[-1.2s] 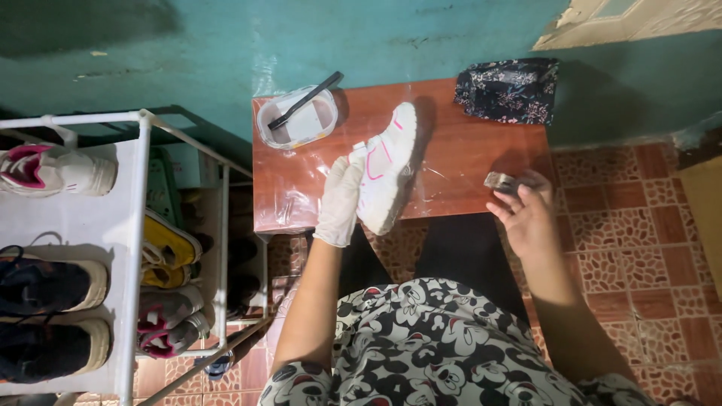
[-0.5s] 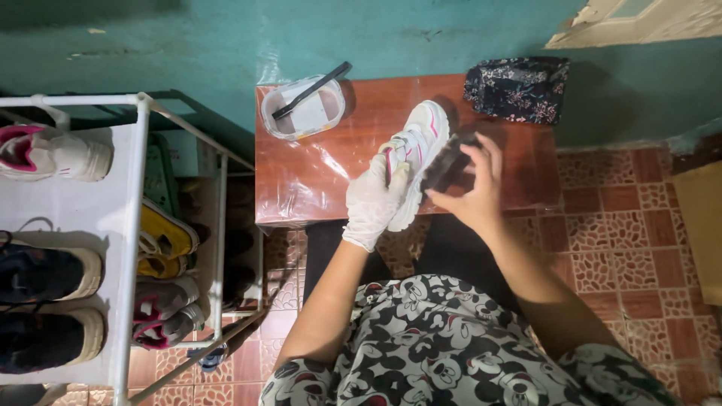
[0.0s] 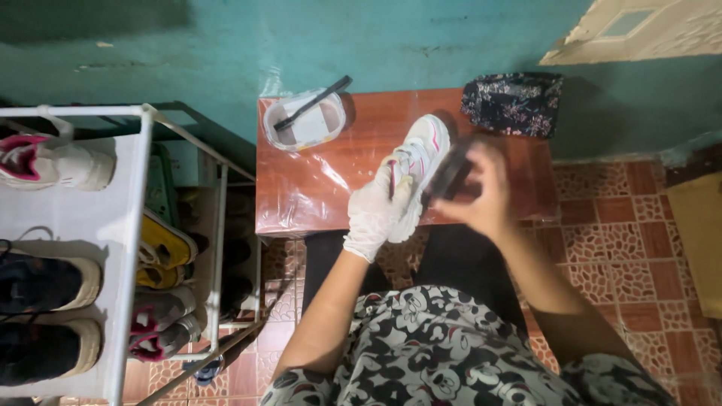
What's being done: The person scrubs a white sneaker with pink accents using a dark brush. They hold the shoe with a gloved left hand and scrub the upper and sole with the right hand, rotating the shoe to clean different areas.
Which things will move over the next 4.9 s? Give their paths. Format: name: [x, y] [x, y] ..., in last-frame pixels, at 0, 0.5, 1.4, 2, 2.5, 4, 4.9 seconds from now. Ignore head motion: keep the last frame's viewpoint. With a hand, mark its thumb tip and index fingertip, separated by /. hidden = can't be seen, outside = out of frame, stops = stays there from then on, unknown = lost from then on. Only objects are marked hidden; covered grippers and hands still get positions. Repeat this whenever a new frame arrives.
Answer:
dark scrubbing brush: [448, 173] [457, 157] [432, 189] [421, 211] [421, 218] [418, 226] [424, 223]
right hand: [436, 203]/[472, 152] [441, 193]/[472, 141] [423, 216]/[443, 166] [413, 241]/[431, 183] [415, 251]/[431, 189] [412, 260]/[425, 198] [418, 264]/[433, 204]

